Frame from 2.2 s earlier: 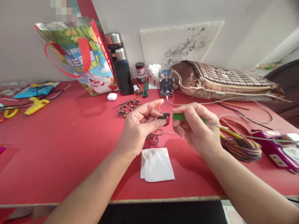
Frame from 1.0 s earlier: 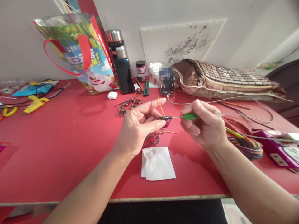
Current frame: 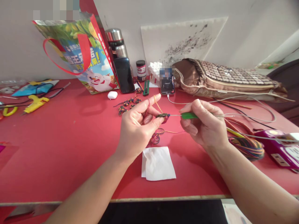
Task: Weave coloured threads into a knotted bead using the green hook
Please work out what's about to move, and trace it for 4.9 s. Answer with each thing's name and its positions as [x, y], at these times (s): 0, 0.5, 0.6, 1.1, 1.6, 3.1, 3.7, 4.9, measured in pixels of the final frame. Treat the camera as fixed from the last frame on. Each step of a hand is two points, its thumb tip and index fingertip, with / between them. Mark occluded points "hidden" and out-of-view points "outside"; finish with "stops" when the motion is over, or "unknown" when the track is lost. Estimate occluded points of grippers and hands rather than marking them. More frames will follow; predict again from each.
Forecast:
green-handled crochet hook: [195, 116] [194, 117] [194, 118] [189, 121] [175, 122] [171, 116] [172, 124] [177, 117]
multicoloured knotted thread bead: [164, 117] [161, 116] [160, 115] [158, 114] [150, 111] hidden [151, 111] [156, 110]
left hand: [166, 116]/[162, 118] [160, 115]/[166, 97] [159, 116]/[167, 97] [155, 114]/[163, 94] [146, 111]/[153, 94] [143, 111]/[154, 98] [151, 109]/[147, 97] [157, 108]/[150, 95]
right hand: [193, 97]/[184, 112] [188, 102]/[179, 114] [189, 103]/[180, 115] [182, 106]/[174, 117] [159, 111]/[165, 128] [167, 102]/[162, 116] [165, 116]/[157, 119] [173, 107]/[163, 113]

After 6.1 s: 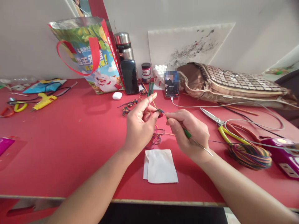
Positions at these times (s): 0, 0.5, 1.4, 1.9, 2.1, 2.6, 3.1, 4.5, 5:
green-handled crochet hook: [184, 129] [185, 129] [195, 116] [185, 115] [185, 116] [188, 118] [187, 114] [182, 113] [182, 116]
multicoloured knotted thread bead: [159, 113] [158, 113] [167, 122] [165, 115] [165, 115] [169, 121] [167, 116] [169, 114] [165, 115]
left hand: [159, 112]/[158, 93] [157, 113]/[157, 91] [168, 122]/[175, 104] [170, 117]/[167, 96] [172, 118]/[167, 97] [177, 125]/[168, 106] [169, 115]/[165, 99] [174, 115]/[162, 94] [167, 111]/[149, 85]
right hand: [169, 121]/[163, 121] [169, 121]/[164, 120] [187, 107]/[183, 116] [183, 104]/[177, 111] [181, 108]/[175, 111] [183, 111]/[176, 116] [186, 103]/[173, 113] [185, 102]/[175, 109] [179, 107]/[172, 112]

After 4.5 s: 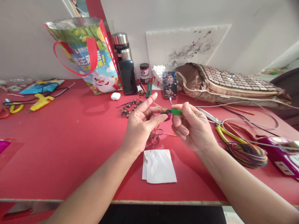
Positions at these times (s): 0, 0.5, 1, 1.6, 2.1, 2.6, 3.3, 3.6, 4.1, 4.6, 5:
green-handled crochet hook: [180, 113] [180, 116] [179, 122] [181, 120] [182, 119] [184, 119] [186, 119] [190, 119] [196, 119] [204, 117] [204, 117]
multicoloured knotted thread bead: [168, 114] [164, 116] [164, 114] [163, 115] [166, 115] [163, 115] [161, 115] [161, 115] [161, 117] [164, 122] [166, 125]
left hand: [172, 115]/[161, 94] [165, 111]/[147, 85] [170, 113]/[143, 88] [166, 113]/[146, 90] [168, 112]/[149, 90] [164, 111]/[146, 88] [166, 114]/[145, 94] [165, 112]/[142, 91] [166, 113]/[147, 90] [172, 121]/[157, 94] [173, 123]/[163, 97]
right hand: [183, 103]/[173, 109] [177, 107]/[170, 112] [174, 112]/[170, 113] [180, 111]/[171, 113] [183, 110]/[173, 112] [181, 111]/[174, 113] [182, 112]/[174, 112] [186, 111]/[178, 112] [189, 109]/[181, 111] [198, 107]/[189, 112] [200, 106]/[189, 115]

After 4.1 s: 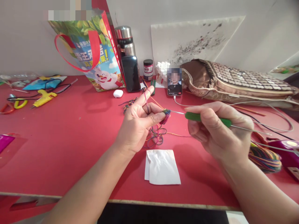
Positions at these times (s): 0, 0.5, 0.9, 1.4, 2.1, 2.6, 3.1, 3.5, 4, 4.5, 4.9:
green-handled crochet hook: [207, 119] [217, 118] [216, 117] [198, 113] [192, 114] [185, 114] [187, 114] [188, 121] [188, 115] [185, 114] [186, 114]
multicoloured knotted thread bead: [166, 116] [169, 122] [171, 124] [170, 114] [164, 114] [171, 115] [168, 114] [167, 119] [169, 113] stops
left hand: [172, 111]/[151, 87] [179, 120]/[162, 91] [180, 122]/[168, 95] [177, 112]/[155, 85] [169, 108]/[157, 87] [176, 112]/[152, 89] [172, 110]/[157, 90] [177, 115]/[159, 89] [177, 114]/[159, 88] [177, 114]/[155, 87] [176, 113]/[160, 84]
right hand: [199, 108]/[190, 110] [210, 106]/[199, 111] [213, 104]/[199, 115] [205, 96]/[189, 106] [196, 100]/[182, 109] [188, 101]/[176, 107] [185, 104]/[177, 108] [186, 115]/[175, 116] [189, 104]/[178, 108] [187, 102]/[177, 107] [186, 104]/[176, 108]

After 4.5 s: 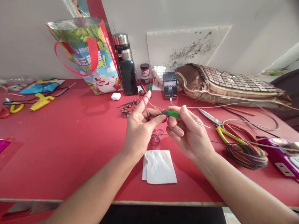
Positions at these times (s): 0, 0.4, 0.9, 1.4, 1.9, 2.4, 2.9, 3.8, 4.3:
green-handled crochet hook: [178, 115] [179, 115] [176, 116] [182, 117] [184, 116] [185, 118] [185, 116] stops
left hand: [171, 116]/[151, 90] [170, 115]/[155, 88] [165, 112]/[152, 92] [170, 114]/[153, 84] [164, 112]/[151, 84] [163, 109]/[150, 86] [164, 110]/[150, 92] [165, 111]/[149, 90] [166, 110]/[151, 86]
right hand: [179, 104]/[171, 109] [178, 107]/[170, 110] [180, 104]/[170, 107] [180, 109]/[168, 117] [183, 107]/[168, 106] [178, 114]/[169, 110] [179, 110]/[171, 109] [181, 109]/[172, 109] [181, 108]/[172, 107]

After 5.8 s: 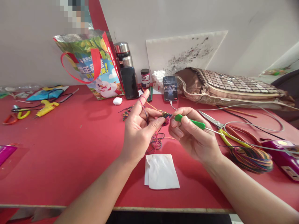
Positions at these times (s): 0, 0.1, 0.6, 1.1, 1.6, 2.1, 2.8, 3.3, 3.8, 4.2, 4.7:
green-handled crochet hook: [189, 122] [189, 122] [187, 122] [185, 120] [181, 122] [180, 124] [184, 122] [190, 122] [193, 122] [184, 131] [189, 124]
multicoloured knotted thread bead: [166, 118] [166, 118] [167, 120] [166, 119] [163, 118] [163, 119] [164, 126] [166, 131] [167, 136] [167, 133] [166, 138]
left hand: [168, 115]/[151, 90] [168, 115]/[152, 90] [169, 116]/[154, 92] [166, 117]/[150, 89] [164, 115]/[142, 90] [166, 117]/[145, 91] [168, 126]/[162, 94] [171, 132]/[165, 95] [171, 138]/[174, 103] [173, 135]/[165, 98] [171, 142]/[170, 102]
right hand: [181, 116]/[177, 116] [181, 116]/[177, 115] [178, 115]/[175, 115] [183, 112]/[171, 109] [180, 117]/[170, 110] [177, 118]/[169, 111] [183, 109]/[175, 121] [183, 110]/[176, 123] [184, 107]/[184, 129] [176, 126]/[168, 123] [187, 109]/[177, 128]

